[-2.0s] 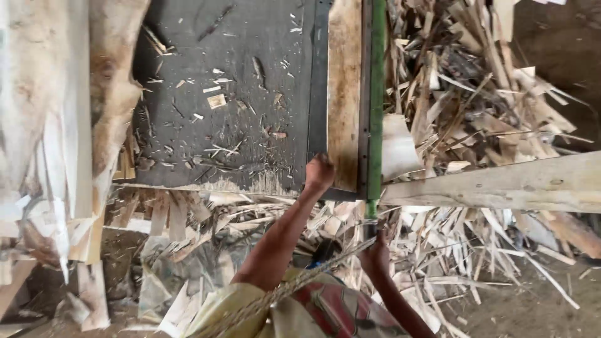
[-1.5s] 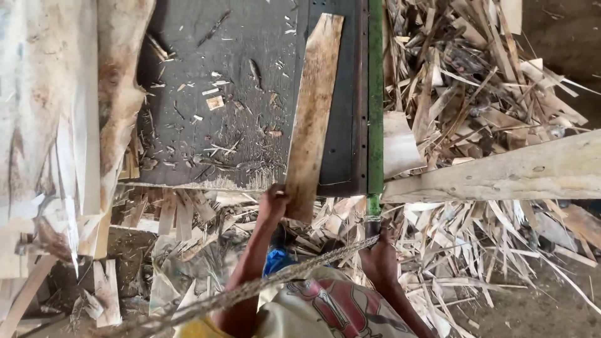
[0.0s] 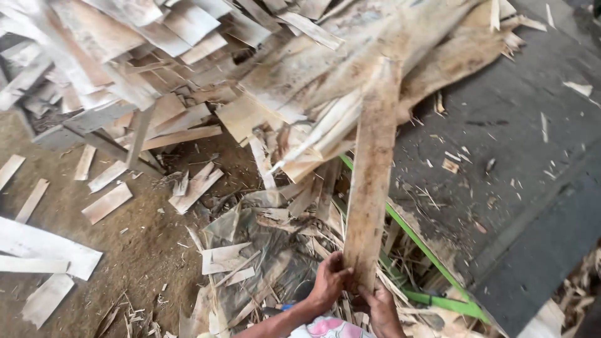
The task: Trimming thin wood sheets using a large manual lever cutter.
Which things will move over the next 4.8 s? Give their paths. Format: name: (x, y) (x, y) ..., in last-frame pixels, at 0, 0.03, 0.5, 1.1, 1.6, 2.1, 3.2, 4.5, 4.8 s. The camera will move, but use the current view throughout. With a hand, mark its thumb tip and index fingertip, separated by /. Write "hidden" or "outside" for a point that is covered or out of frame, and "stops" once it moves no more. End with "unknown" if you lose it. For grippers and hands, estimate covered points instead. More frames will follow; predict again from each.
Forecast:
green cutter lever with blade: hidden hidden hidden outside outside outside outside outside (590, 297)
long narrow veneer strip: (372, 174) (363, 169) outside hidden hidden hidden hidden hidden hidden
short pale veneer piece: (499, 326) (499, 326) (499, 326) (499, 326) (499, 326) (499, 326) (597, 328) (475, 251) (484, 248)
left hand: (352, 268)/(352, 258) (349, 264)/(349, 254) (362, 233)/(389, 215) outside outside outside/(338, 321) (377, 318)/(385, 299) (460, 282)/(460, 282) (470, 279)/(468, 282)
right hand: (362, 284)/(359, 277) (359, 280)/(357, 271) (317, 183)/(319, 164) (346, 320)/(351, 311) outside (457, 322)/(460, 321) outside outside outside

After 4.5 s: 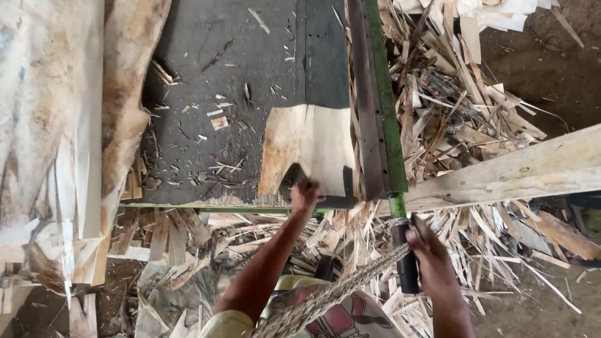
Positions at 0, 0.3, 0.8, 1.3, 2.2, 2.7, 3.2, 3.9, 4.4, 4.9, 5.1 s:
green cutter lever with blade: (380, 103) (378, 112) (372, 116) (378, 126) (371, 119) (378, 116) (381, 115) (386, 119) (373, 120) (366, 128) (363, 124)
short pale veneer piece: (308, 148) (312, 138) (315, 132) (318, 133) (293, 147) (291, 145) (317, 133) (326, 143) stops
left hand: (319, 184)/(320, 183) (324, 173)/(325, 176) (327, 169)/(326, 174) (330, 169)/(331, 176) (317, 185)/(294, 166) (326, 170)/(322, 171) (285, 174)/(288, 174) (310, 178)/(299, 159) (321, 172)/(315, 153) (318, 172)/(315, 156) (316, 172)/(311, 157)
right hand: (409, 234)/(415, 214) (387, 256)/(393, 236) (384, 251)/(391, 233) (386, 247)/(395, 231) (376, 248)/(389, 232) (386, 249)/(394, 234) (385, 250)/(396, 235) (391, 250)/(396, 233) (382, 249)/(389, 229) (369, 246)/(379, 230) (365, 243)/(374, 230)

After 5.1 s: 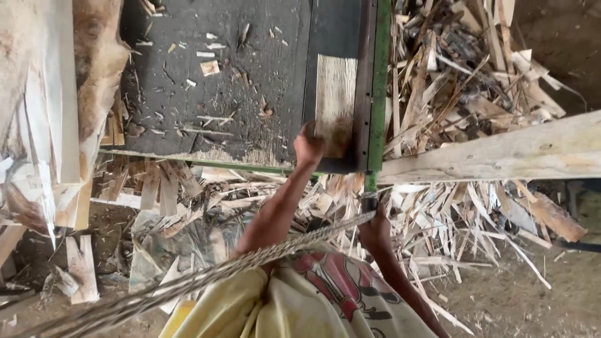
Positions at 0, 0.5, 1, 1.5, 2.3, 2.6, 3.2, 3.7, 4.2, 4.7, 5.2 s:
green cutter lever with blade: (376, 86) (383, 85) (399, 80) (408, 74) (408, 74) (408, 74) (395, 69) (376, 80) (383, 86) (373, 82) (382, 77)
short pale veneer piece: (335, 103) (319, 119) hidden hidden hidden hidden hidden hidden hidden hidden hidden
small brown-stained veneer offcut: hidden hidden hidden (363, 131) (409, 150) (436, 91) (327, 114) (339, 109) (343, 101) (323, 107) (308, 107)
left hand: (318, 137)/(314, 119) (286, 150)/(288, 129) (303, 143)/(296, 130) (260, 197)/(256, 190) (295, 179)/(295, 171) (370, 151)/(371, 142) (316, 140)/(315, 140) (329, 134)/(316, 110) (336, 132)/(316, 107) (313, 120)/(314, 115) (324, 137)/(308, 120)
right hand: (362, 215)/(372, 202) (368, 224)/(380, 205) (380, 225)/(385, 202) (351, 186)/(365, 181) (435, 166)/(433, 171) (437, 182)/(439, 179) (401, 230)/(398, 208) (367, 232)/(385, 199) (373, 223)/(393, 196) (368, 219)/(378, 200) (369, 226)/(383, 206)

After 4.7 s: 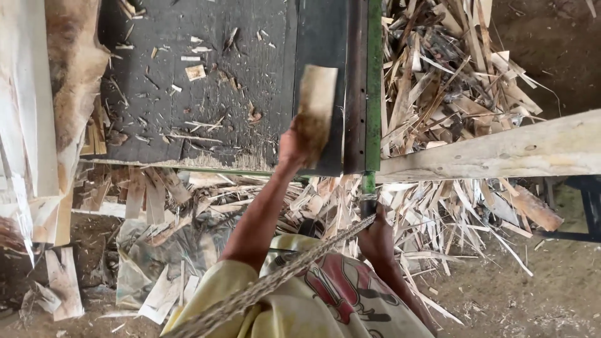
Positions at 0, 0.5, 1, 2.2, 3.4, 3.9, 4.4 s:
green cutter lever with blade: (366, 89) (377, 85) (385, 88) (369, 97) (385, 89) (380, 83) (375, 86)
small brown-stained veneer offcut: (316, 113) (302, 112) (326, 123) (302, 113) (288, 104) (312, 116) (321, 117)
left hand: (307, 125)/(307, 120) (318, 142)/(302, 126) (316, 130)/(312, 127) (313, 128)/(300, 126) (258, 130)/(232, 120) (278, 136)/(278, 99) (291, 132)/(296, 100)
right hand: (362, 223)/(372, 204) (364, 229)/(377, 210) (370, 229)/(382, 208) (356, 226)/(372, 212) (365, 231)/(384, 214) (367, 232)/(386, 213) (370, 227)/(378, 210)

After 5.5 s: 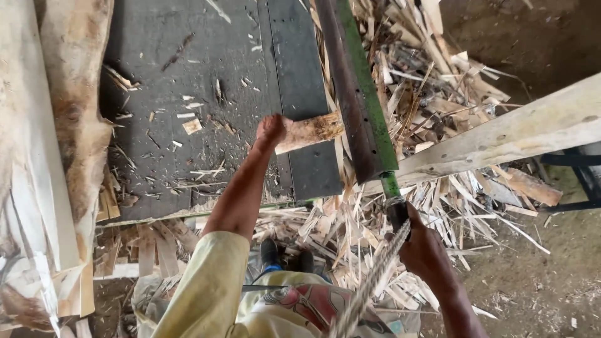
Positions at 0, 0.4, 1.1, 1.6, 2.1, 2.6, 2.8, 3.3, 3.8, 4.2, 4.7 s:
green cutter lever with blade: (355, 92) (354, 107) (352, 95) outside stops
small brown-stained veneer offcut: (308, 132) (309, 126) (268, 157) (255, 215) hidden hidden hidden hidden hidden hidden hidden
large brown knotty veneer sheet: (77, 108) (77, 108) (77, 108) (77, 108) (77, 108) (77, 108) (77, 108) (77, 108) (77, 108) (38, 87) (57, 114)
small dark knife: hidden hidden hidden hidden hidden (23, 290) (31, 283) (5, 308) outside outside outside
long pale frayed veneer sheet: (26, 131) (26, 131) (26, 131) (26, 131) (26, 131) (26, 131) (26, 131) (26, 131) (26, 131) (44, 103) (18, 118)
left hand: (279, 125)/(289, 120) (288, 115)/(295, 111) (245, 174)/(249, 169) (238, 238)/(235, 217) (46, 250)/(1, 263) (64, 267)/(53, 280) (64, 265)/(67, 266) (32, 289)/(45, 285) (61, 260)/(21, 266) (138, 222)/(114, 191) (66, 233)/(44, 199)
right hand: (397, 232)/(403, 202) (367, 228)/(379, 212) (376, 229)/(386, 213) (361, 198)/(358, 203) (266, 232)/(264, 223) (160, 244)/(166, 222) (154, 234)/(170, 204) (114, 247)/(132, 227) (163, 239)/(170, 235) (168, 251)/(171, 238) (156, 240)/(164, 231)

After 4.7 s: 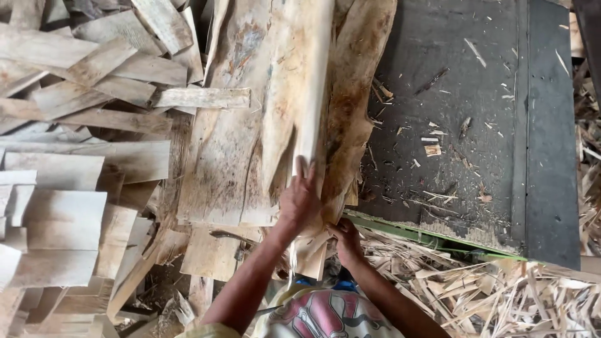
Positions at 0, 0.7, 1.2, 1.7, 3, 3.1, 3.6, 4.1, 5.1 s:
large brown knotty veneer sheet: (355, 99) (369, 121) (394, 132) (405, 140) (412, 164) (411, 163) (430, 164) (435, 193) (393, 191)
long pale frayed veneer sheet: (299, 89) (289, 89) (304, 99) (291, 107) stops
left hand: (304, 190)/(312, 157) (276, 194)/(288, 152) (320, 226)/(324, 202) (338, 230)/(327, 211) (341, 257)/(353, 251) (345, 247)/(357, 240) (369, 241)/(372, 241) (363, 232)/(365, 232) (259, 201)/(218, 190)
right hand: (328, 225)/(331, 220) (410, 201)/(415, 201) (454, 223)/(464, 225) (457, 248)/(463, 250) (363, 259)/(371, 230) (369, 259)/(378, 231) (383, 268)/(386, 241) (447, 269)/(454, 247) (481, 277)/(483, 282)

